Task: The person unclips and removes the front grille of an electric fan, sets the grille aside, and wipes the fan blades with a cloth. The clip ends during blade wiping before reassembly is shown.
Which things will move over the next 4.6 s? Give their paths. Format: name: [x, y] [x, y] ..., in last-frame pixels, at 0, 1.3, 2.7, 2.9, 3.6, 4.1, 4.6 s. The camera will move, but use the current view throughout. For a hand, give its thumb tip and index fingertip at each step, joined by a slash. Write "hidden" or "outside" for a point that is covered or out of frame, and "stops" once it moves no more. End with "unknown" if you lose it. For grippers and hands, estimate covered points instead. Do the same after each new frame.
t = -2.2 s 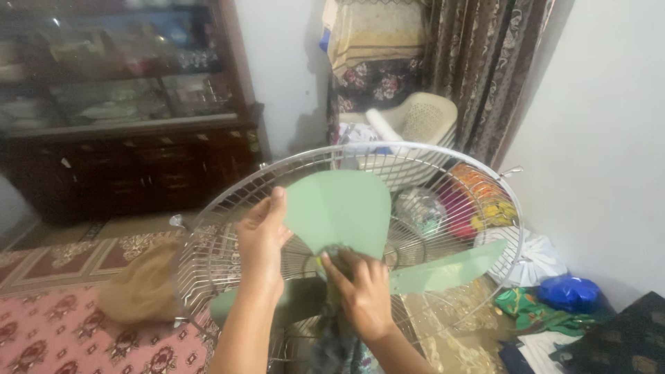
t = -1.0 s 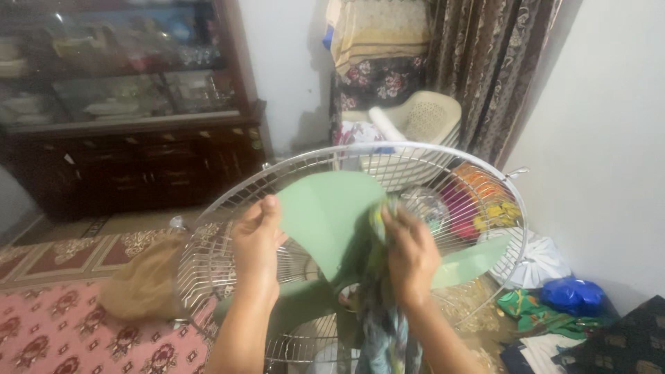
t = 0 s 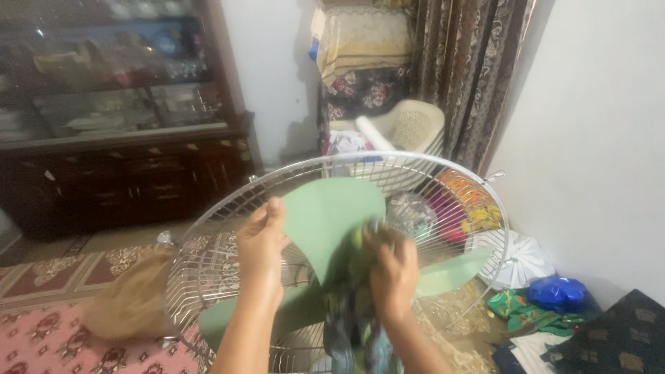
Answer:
green three-blade fan rotor: [341, 291] [345, 292] [339, 290] [337, 289] [347, 292] [362, 294] [344, 295]
patterned green and blue cloth: [357, 293] [373, 316] [345, 287] [347, 308] [358, 315] [372, 328] [356, 300]
left hand: [277, 200]/[287, 200] [289, 200]/[299, 199] [286, 191]/[304, 207] [303, 193]/[319, 197] [323, 183]/[330, 185] [416, 194]/[404, 174] [269, 218]/[253, 200]
right hand: [378, 256]/[365, 232] [376, 306]/[370, 282] [322, 288]/[305, 261] [337, 314]/[317, 290] [377, 318]/[364, 289] [383, 322]/[373, 314] [378, 291]/[369, 262]

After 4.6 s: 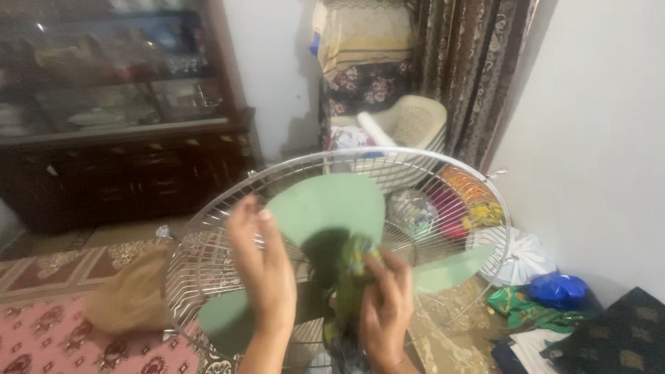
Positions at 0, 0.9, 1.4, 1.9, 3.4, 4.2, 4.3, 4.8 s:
patterned green and blue cloth: [355, 295] [369, 257] [346, 272] [341, 253] [340, 251] [344, 252] [343, 251] [351, 256]
left hand: [267, 214]/[252, 195] [315, 183]/[333, 199] [295, 187]/[315, 198] [298, 189]/[320, 191] [270, 188]/[329, 191] [313, 189]/[335, 191] [310, 187]/[332, 189] [306, 190]/[328, 198]
right hand: [377, 287]/[368, 257] [375, 228]/[374, 200] [349, 252]/[337, 218] [348, 235]/[340, 198] [331, 246]/[315, 211] [341, 216]/[340, 185] [336, 225]/[329, 196] [363, 216]/[363, 177]

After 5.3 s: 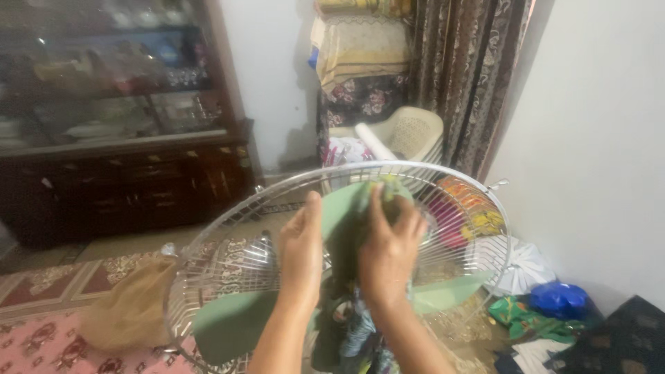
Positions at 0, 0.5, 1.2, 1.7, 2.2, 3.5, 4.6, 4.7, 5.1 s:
patterned green and blue cloth: [370, 268] [355, 271] [345, 275] [347, 266] [344, 285] [347, 293] [392, 280] [402, 270] [391, 292]
left hand: [313, 197]/[335, 202] [306, 199]/[329, 201] [303, 197]/[328, 207] [304, 198]/[326, 200] [302, 198]/[326, 213] [301, 196]/[325, 213] [293, 211]/[304, 210] stops
right hand: [380, 227]/[379, 191] [351, 247]/[343, 210] [337, 246]/[339, 208] [337, 233]/[337, 196] [338, 260]/[322, 224] [333, 280]/[319, 242] [391, 248]/[400, 204] [390, 233]/[399, 189] [383, 257]/[398, 220]

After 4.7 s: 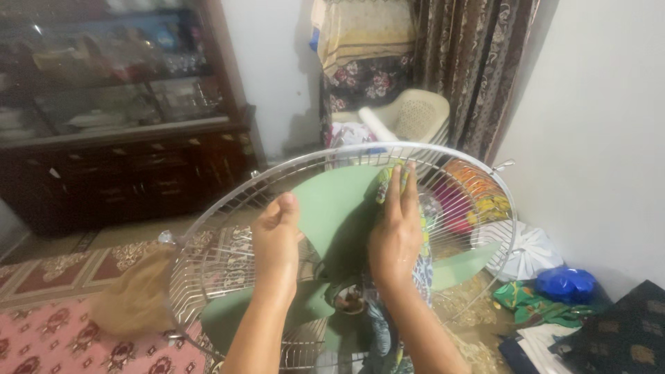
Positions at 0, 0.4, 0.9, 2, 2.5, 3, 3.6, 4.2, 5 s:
patterned green and blue cloth: [405, 255] [393, 276] [399, 278] [376, 313] [382, 299] [365, 302] [352, 337] [377, 336] [391, 251]
left hand: [289, 196]/[302, 194] [290, 194]/[301, 193] [280, 196]/[298, 199] [283, 199]/[301, 213] [274, 204]/[294, 204] [283, 201]/[299, 205] [287, 200]/[308, 209] [395, 181]/[397, 186] [319, 195]/[333, 189]
right hand: [393, 217]/[402, 172] [385, 242]/[401, 204] [378, 265]/[392, 219] [327, 289]/[351, 264] [329, 275]/[369, 245] [351, 323]/[341, 291] [363, 309]/[381, 303] [336, 328]/[338, 293] [368, 211]/[391, 175]

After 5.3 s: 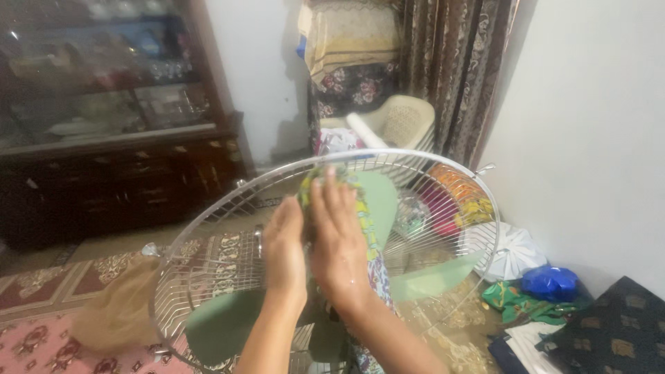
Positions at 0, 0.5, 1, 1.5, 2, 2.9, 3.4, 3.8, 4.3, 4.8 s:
patterned green and blue cloth: [355, 244] [378, 246] [377, 250] [369, 253] [348, 274] [348, 301] [354, 262] [348, 294] [352, 262] [374, 279]
left hand: [290, 202]/[306, 195] [310, 193]/[328, 193] [293, 194]/[315, 196] [297, 193]/[317, 201] [284, 191]/[311, 193] [289, 192]/[314, 198] [282, 192]/[309, 193] [298, 195]/[319, 205] [288, 193]/[312, 194] [297, 199]/[316, 208]
right hand: [320, 226]/[320, 186] [368, 212]/[373, 164] [366, 219]/[362, 174] [372, 217]/[370, 169] [330, 280]/[308, 245] [339, 300]/[319, 266] [308, 221]/[299, 183] [338, 307]/[323, 274] [308, 221]/[303, 180] [385, 229]/[396, 181]

